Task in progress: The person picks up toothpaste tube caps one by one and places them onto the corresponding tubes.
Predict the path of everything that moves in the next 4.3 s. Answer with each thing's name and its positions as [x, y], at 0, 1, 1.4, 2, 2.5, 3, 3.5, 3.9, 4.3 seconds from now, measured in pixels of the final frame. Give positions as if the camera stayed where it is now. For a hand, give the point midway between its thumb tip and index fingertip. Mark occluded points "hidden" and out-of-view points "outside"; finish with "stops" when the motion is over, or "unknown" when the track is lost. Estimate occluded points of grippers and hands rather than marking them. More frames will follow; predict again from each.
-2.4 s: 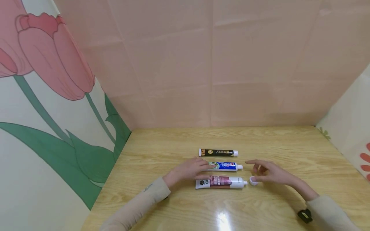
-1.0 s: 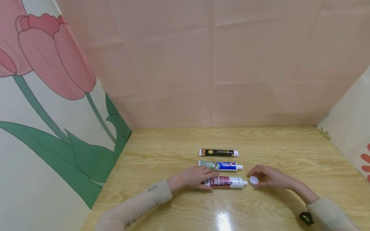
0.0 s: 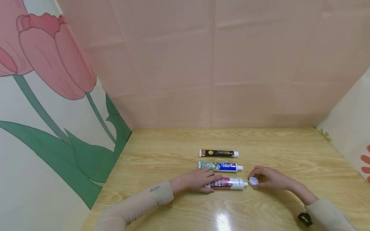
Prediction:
pink and white toothpaste tube: [221, 184] [222, 184] [221, 183] [219, 177] [217, 168] [215, 163] [215, 156] [214, 155] [214, 153]
round white toothpaste cap: [253, 181] [252, 177] [251, 176] [249, 171] [248, 168] [248, 163] [247, 157] [248, 155] [247, 151]
left hand: [226, 184] [227, 185] [227, 184] [223, 179] [219, 171] [216, 165] [214, 160] [213, 159] [213, 157]
right hand: [258, 184] [258, 180] [257, 178] [254, 173] [254, 170] [254, 165] [252, 160] [253, 158] [253, 154]

